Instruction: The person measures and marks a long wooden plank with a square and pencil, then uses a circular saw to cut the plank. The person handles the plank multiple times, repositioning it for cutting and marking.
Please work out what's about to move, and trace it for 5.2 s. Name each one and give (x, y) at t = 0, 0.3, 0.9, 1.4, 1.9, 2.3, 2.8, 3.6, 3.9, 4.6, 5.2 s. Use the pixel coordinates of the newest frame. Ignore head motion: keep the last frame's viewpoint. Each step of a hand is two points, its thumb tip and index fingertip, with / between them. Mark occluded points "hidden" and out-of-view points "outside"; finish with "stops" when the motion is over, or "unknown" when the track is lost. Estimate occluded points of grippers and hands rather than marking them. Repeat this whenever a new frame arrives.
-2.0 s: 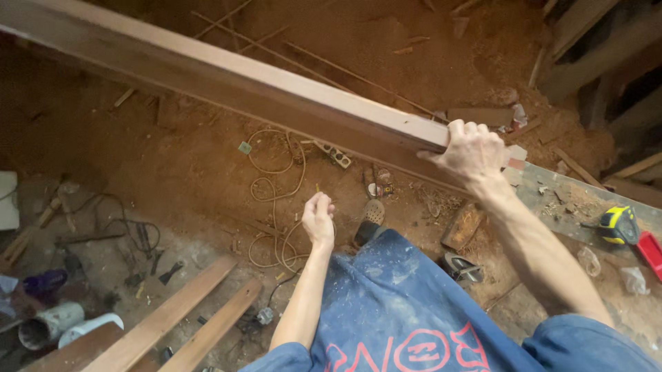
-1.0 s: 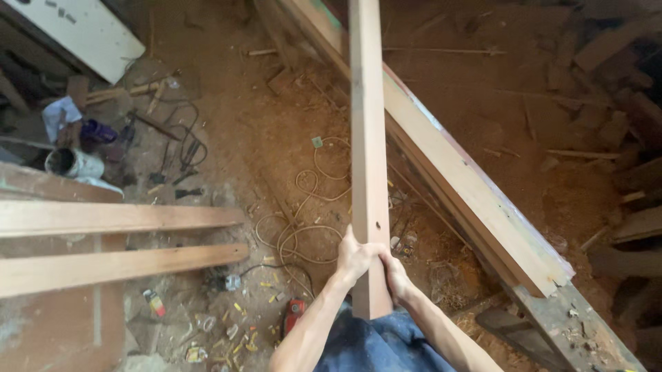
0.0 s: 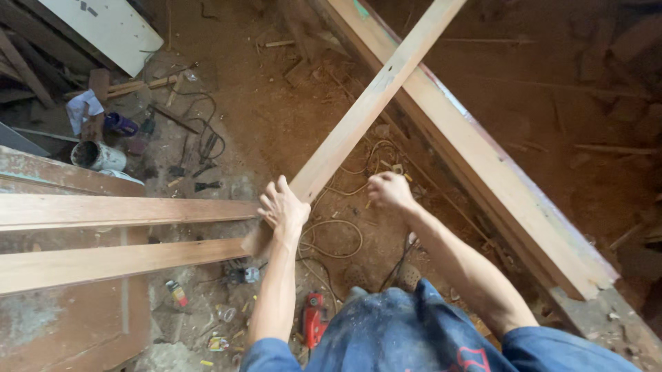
long wooden plank with a hole: (381, 91) (378, 74) (424, 48) (460, 53) (440, 62) (420, 19) (409, 11) (450, 58) (490, 117) (485, 112) (398, 18)
left hand: (304, 206)/(280, 176) (266, 165)/(243, 132) (236, 72)/(237, 37) (374, 20)/outside (364, 38)/(374, 6) (374, 48)/(398, 12) (371, 38)/(411, 5) (386, 63)/(421, 31) (420, 110)/(470, 91) (421, 99)/(469, 85) (373, 17)/(355, 14)
right hand: (373, 179)/(371, 181) (388, 141)/(393, 135) (406, 63)/(425, 36) (430, 50)/(438, 32) (401, 64)/(419, 51) (437, 117)/(460, 71) (418, 92)/(448, 51) (417, 70)/(457, 54) (483, 154)/(481, 197) (470, 142)/(469, 171) (390, 53)/(399, 55)

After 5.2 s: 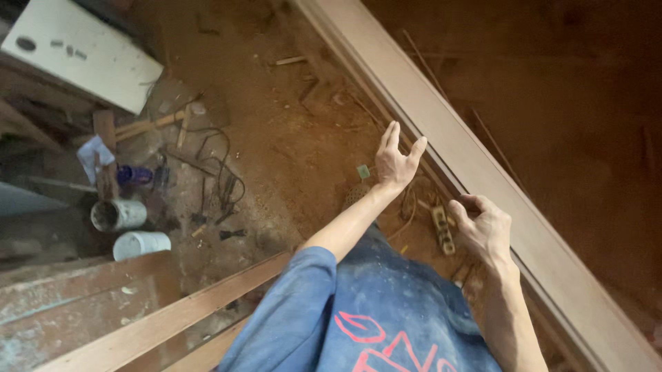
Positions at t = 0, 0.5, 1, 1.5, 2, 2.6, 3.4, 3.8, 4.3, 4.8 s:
long wooden plank with a hole: (471, 176) (438, 126) (420, 105) (481, 165) (581, 313) (599, 335) (608, 344) (598, 333) stops
left hand: (426, 141)/(397, 121) (395, 75)/(369, 82) (387, 72)/(369, 77) (427, 154)/(434, 126) (542, 333)/(624, 335) (575, 356)/outside (592, 371)/outside outside outside outside
right hand: (453, 203)/(464, 197) (390, 101)/(421, 58) (390, 98)/(415, 56) (495, 192)/(524, 204) (592, 366)/outside outside outside outside outside outside

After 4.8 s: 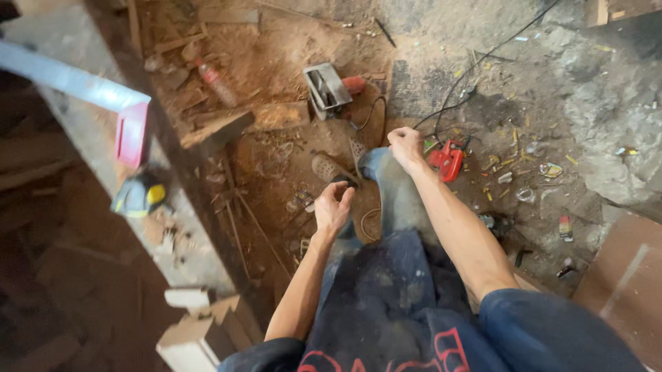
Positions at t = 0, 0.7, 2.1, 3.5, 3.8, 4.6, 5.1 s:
try square with red handle: (109, 98) hidden (206, 131) (217, 365) (216, 363) (219, 351) (218, 353)
dark pencil: (385, 32) (385, 32) (288, 256) (334, 211) (333, 218) (309, 237) (286, 245)
left hand: (352, 189)/(345, 183) (393, 75)/(387, 76) (254, 261)/(244, 256) outside outside (227, 367)/outside (225, 369)/outside
right hand: (390, 134)/(390, 136) (394, 51)/(397, 48) (229, 157)/(232, 138) (312, 279)/(308, 281) (312, 280)/(308, 282) (293, 288)/(290, 286) (271, 298)/(268, 295)

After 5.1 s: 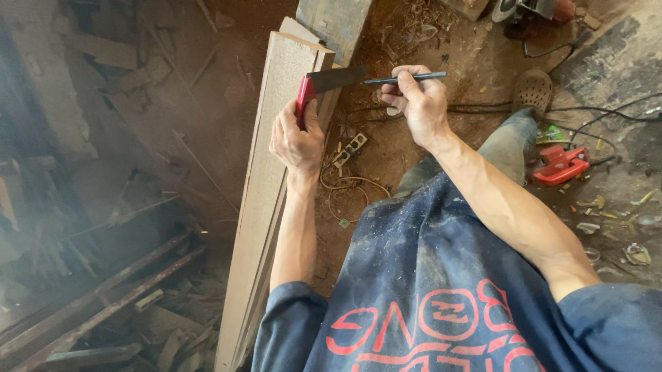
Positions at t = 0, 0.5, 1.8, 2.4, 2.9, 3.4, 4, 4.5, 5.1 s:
try square with red handle: (317, 83) (316, 83) (361, 162) (340, 279) (310, 366) (256, 370) outside outside (231, 371)
dark pencil: (404, 79) (371, 67) (413, 102) (336, 276) (304, 360) (248, 365) outside stops
left hand: (313, 101)/(295, 99) (312, 100)/(296, 98) (364, 177)/(362, 181) (356, 274)/(354, 269) (324, 352)/(316, 348) (278, 365)/(277, 364) outside stops
right hand: (404, 73)/(398, 73) (380, 60)/(378, 63) (410, 104)/(410, 117) (348, 286)/(349, 279) (310, 362)/(308, 354) (252, 367)/(252, 361) outside stops

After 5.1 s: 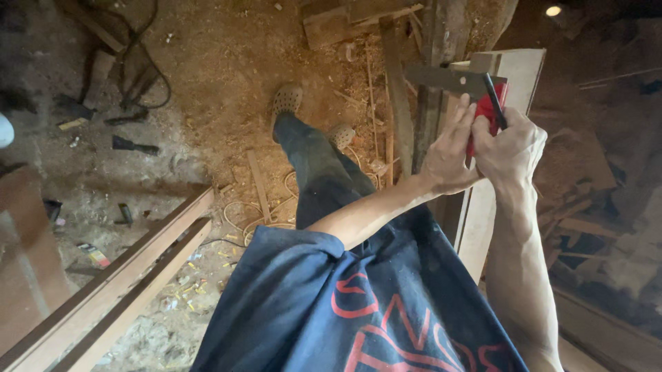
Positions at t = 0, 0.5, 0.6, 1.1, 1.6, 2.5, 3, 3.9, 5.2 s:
long wooden plank with a hole: (476, 248) (492, 265) (492, 267) (498, 258) (500, 269) (448, 243) stops
try square with red handle: (474, 87) (444, 112) (451, 117) (452, 111) (449, 110) (469, 83) (475, 79) (475, 75) (460, 73)
dark pencil: (494, 101) (556, 108) (553, 113) (542, 111) (549, 110) (501, 79) (512, 76) (511, 71) (484, 55)
left hand: (494, 166)/(468, 104) (474, 137)/(450, 124) (477, 137)/(455, 126) (474, 135)/(455, 124) (474, 141)/(450, 130) (494, 157)/(462, 91) (492, 141)/(467, 83) (499, 141)/(470, 81) (499, 133)/(470, 78)
right hand: (484, 116)/(492, 122) (521, 118)/(517, 131) (516, 117)/(520, 133) (511, 119)/(515, 139) (516, 120)/(520, 133) (489, 104)/(504, 108) (489, 102)/(505, 110) (495, 101)/(505, 106) (480, 71)/(488, 53)

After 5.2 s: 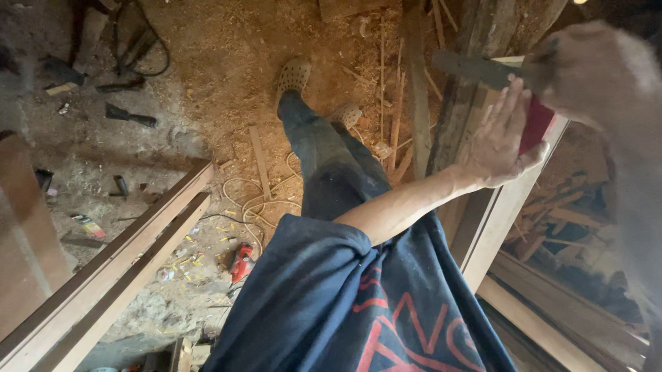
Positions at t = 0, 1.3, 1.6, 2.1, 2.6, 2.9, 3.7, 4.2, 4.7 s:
try square with red handle: (512, 81) (527, 93) (526, 92) (528, 93) (528, 92) (526, 93) (525, 91) (421, 168) (391, 286)
dark pencil: (540, 64) (575, 97) (573, 96) (574, 97) (572, 90) (630, 66) (555, 154) (521, 194) (402, 322)
left hand: (545, 148)/(521, 87) (535, 155)/(519, 97) (535, 155)/(519, 95) (538, 157)/(519, 97) (539, 157)/(519, 96) (540, 154)/(519, 95) (544, 149)/(520, 91) (425, 203)/(420, 172) (383, 286)/(381, 280)
right hand: (534, 80)/(544, 61) (545, 127)/(553, 133) (545, 127)/(554, 135) (547, 130)/(553, 133) (549, 121)/(556, 127) (595, 98)/(584, 113) (564, 86)/(574, 68) (511, 186)/(506, 184) (403, 319)/(398, 314)

